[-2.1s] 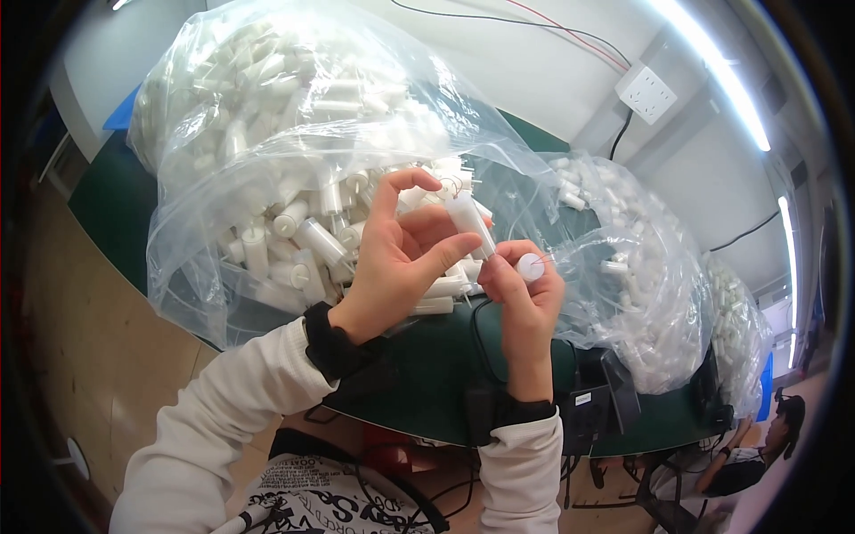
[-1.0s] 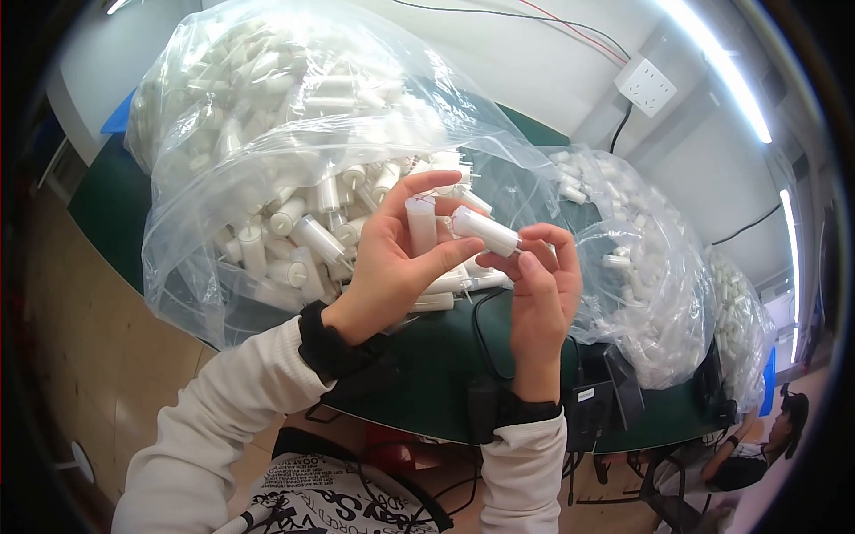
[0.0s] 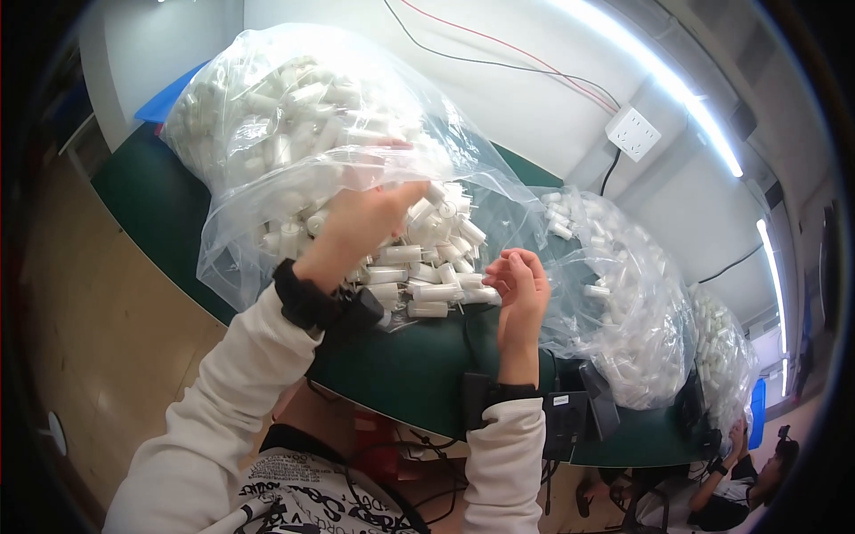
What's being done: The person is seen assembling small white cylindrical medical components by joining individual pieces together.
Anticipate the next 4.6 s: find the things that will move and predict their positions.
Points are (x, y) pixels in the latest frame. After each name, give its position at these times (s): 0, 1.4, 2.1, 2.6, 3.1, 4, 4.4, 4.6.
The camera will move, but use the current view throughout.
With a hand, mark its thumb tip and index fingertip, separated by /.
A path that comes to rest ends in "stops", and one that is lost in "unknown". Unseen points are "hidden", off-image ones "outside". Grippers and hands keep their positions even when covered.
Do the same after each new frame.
white cylinder with metal pin: hidden hidden hidden hidden (515, 263) (495, 245) (464, 221) (458, 240)
white cylinder with metal pin: hidden hidden hidden hidden (510, 243) (503, 227) (515, 254) (514, 266)
left hand: (422, 190)/(414, 167) (349, 72)/(320, 50) (530, 316)/(512, 311) (516, 351)/(494, 354) (500, 282)/(501, 266) (492, 261)/(491, 240) (453, 209)/(470, 206) (449, 218)/(474, 228)
right hand: (512, 255)/(501, 252) (493, 261)/(482, 259) (544, 238)/(544, 240) (556, 246)/(559, 226) (513, 273)/(524, 260) (482, 258)/(513, 225) (503, 249)/(505, 253) (542, 250)/(507, 270)

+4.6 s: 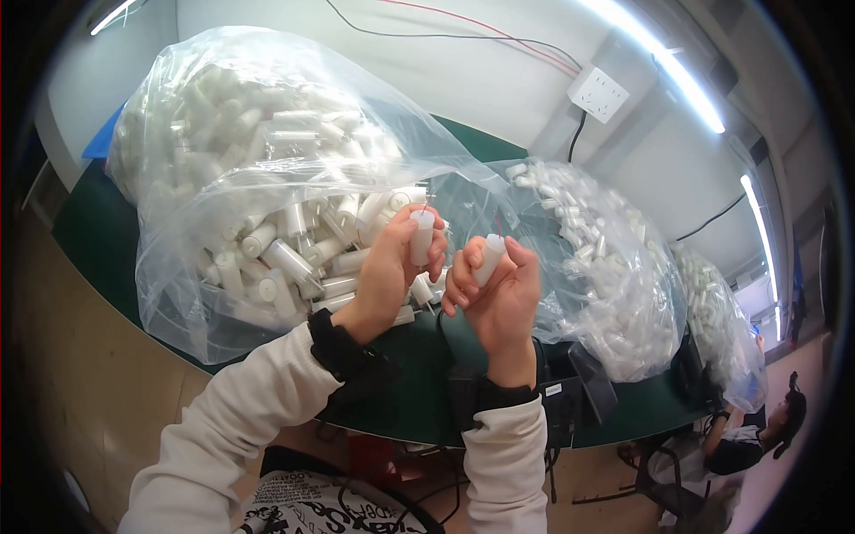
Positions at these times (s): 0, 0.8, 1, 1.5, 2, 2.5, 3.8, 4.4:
white cylinder with metal pin: (421, 238) (437, 263) (439, 265) (435, 259) (426, 241) (404, 203) hidden hidden
white cylinder with metal pin: (488, 259) (500, 260) (507, 261) hidden hidden hidden hidden hidden
left hand: (408, 215)/(438, 222) (429, 230)/(456, 248) (428, 221)/(457, 249) (401, 202)/(443, 239) (407, 222)/(449, 224) (390, 187)/(405, 173) (464, 298)/(462, 303) (484, 348)/(454, 349)
right hand: (517, 237)/(481, 264) (529, 237)/(498, 268) (533, 237)/(500, 265) (472, 205)/(458, 234) (475, 167)/(496, 192) (412, 172)/(414, 198) (504, 229)/(488, 228) (568, 259)/(576, 235)

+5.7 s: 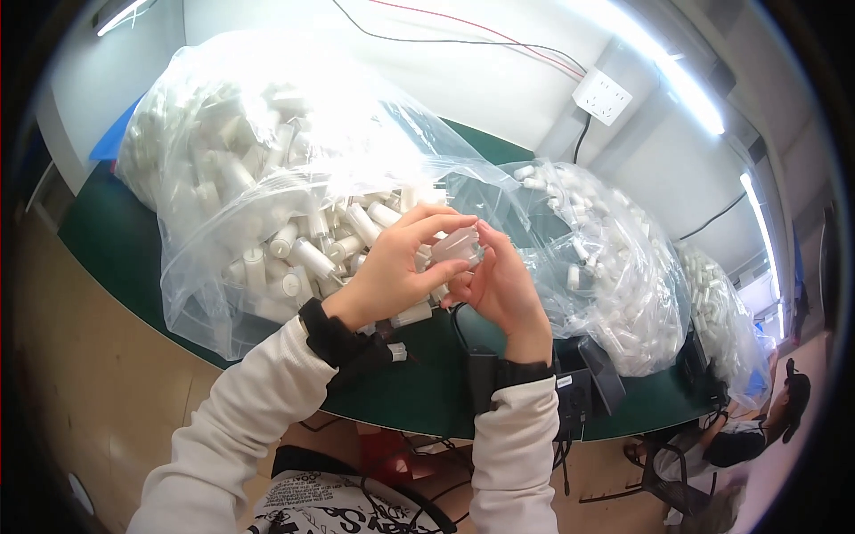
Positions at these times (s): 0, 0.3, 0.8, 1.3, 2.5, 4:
white cylinder with metal pin: (454, 243) (455, 250) (422, 245) (424, 258) (434, 269) (427, 271)
white cylinder with metal pin: (464, 259) (464, 279) (494, 234) (499, 235) (496, 257) (486, 266)
left hand: (461, 262)/(471, 219) (454, 267)/(463, 225) (415, 227)/(454, 224) (425, 223)/(455, 215) (425, 231)/(470, 233) (431, 230)/(436, 281)
right hand: (482, 221)/(447, 228) (495, 222)/(444, 253) (497, 236)/(486, 216) (518, 228)/(489, 218) (526, 238)/(498, 252) (495, 237)/(458, 244)

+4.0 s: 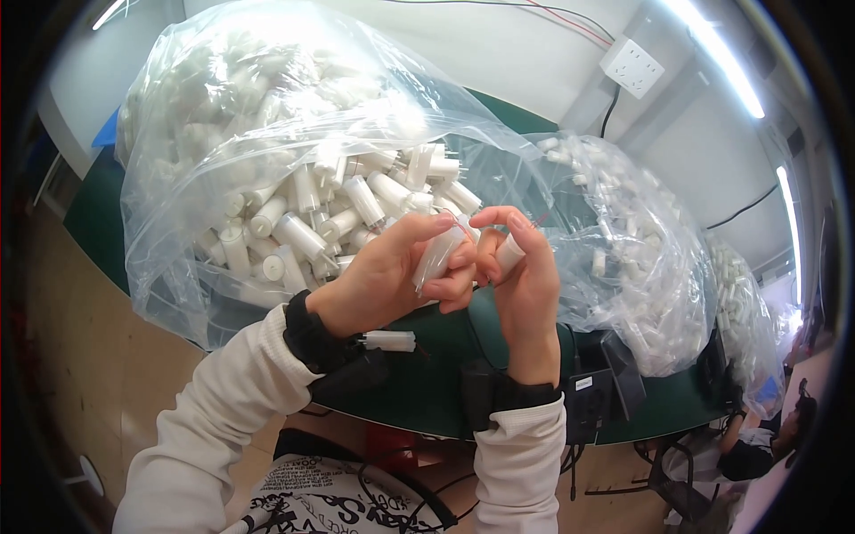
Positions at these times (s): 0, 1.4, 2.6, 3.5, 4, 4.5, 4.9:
white cylinder with metal pin: (438, 256) (435, 258) (447, 186) hidden hidden hidden hidden
white cylinder with metal pin: (509, 252) (502, 258) (488, 222) hidden hidden hidden hidden
white cylinder with metal pin: (390, 342) (390, 342) (390, 342) (390, 342) (413, 338) hidden hidden
left hand: (444, 207)/(449, 268) (440, 216)/(447, 262) (457, 234)/(439, 168) (329, 345)/(319, 287) (401, 351)/(421, 328) (312, 204)/(343, 172) (288, 144)/(280, 101)
right hand: (521, 218)/(477, 224) (511, 219)/(472, 228) (447, 198)/(460, 187) (255, 147)/(284, 47) (396, 197)/(411, 141) (515, 213)/(533, 202) (499, 250)/(507, 243)

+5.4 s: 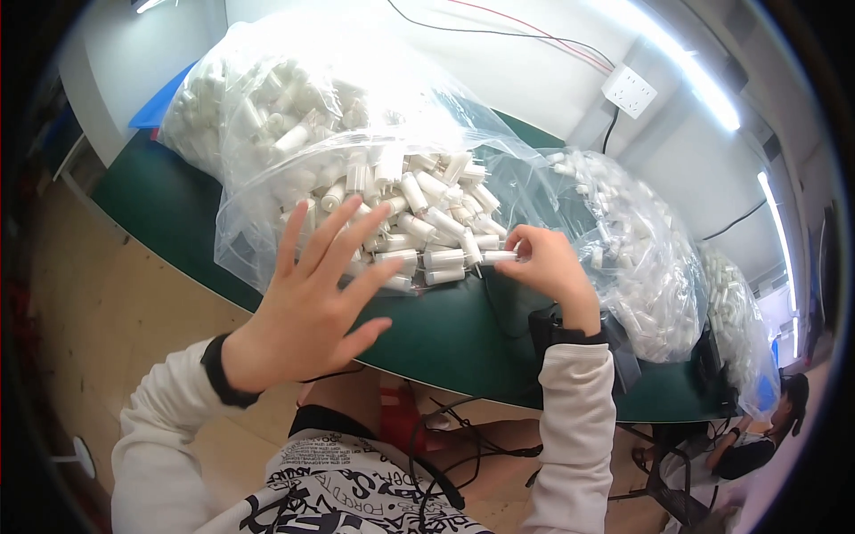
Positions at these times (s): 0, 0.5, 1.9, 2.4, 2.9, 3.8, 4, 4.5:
large clear bag of white cylinders: (327, 150) (324, 148) (329, 144) (330, 128) (332, 145) (333, 105) (318, 94) (321, 73)
left hand: (376, 314)/(394, 262) (283, 298)/(295, 245) (374, 263)/(367, 261) (372, 208)/(360, 210) (383, 264)/(368, 264) (362, 170)/(347, 173) (329, 95)/(312, 102) (204, 1)/(210, 8)
right hand: (507, 267)/(519, 249) (398, 165)/(411, 164) (483, 240)/(491, 248) (495, 195)/(484, 207) (494, 208)/(481, 208) (440, 94)/(444, 106) (440, 68)/(458, 92) (482, 56)/(511, 83)

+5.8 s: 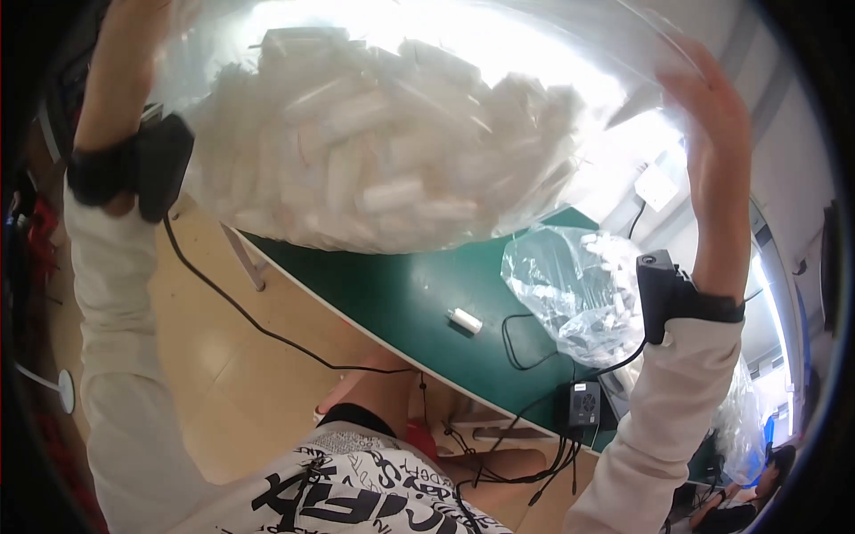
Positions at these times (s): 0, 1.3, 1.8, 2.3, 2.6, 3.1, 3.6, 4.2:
large clear bag of white cylinders: (381, 133) (338, 319) (464, 387) (424, 353) (372, 291) (349, 262) (428, 267) (422, 287)
right hand: (660, 73)/(657, 50) (559, 91)/(609, 122) (592, 307)/(631, 292) (517, 417)/(604, 327) (456, 400)/(553, 302) (410, 375)/(512, 267) (282, 283)/(426, 123) (335, 274)/(355, 233)

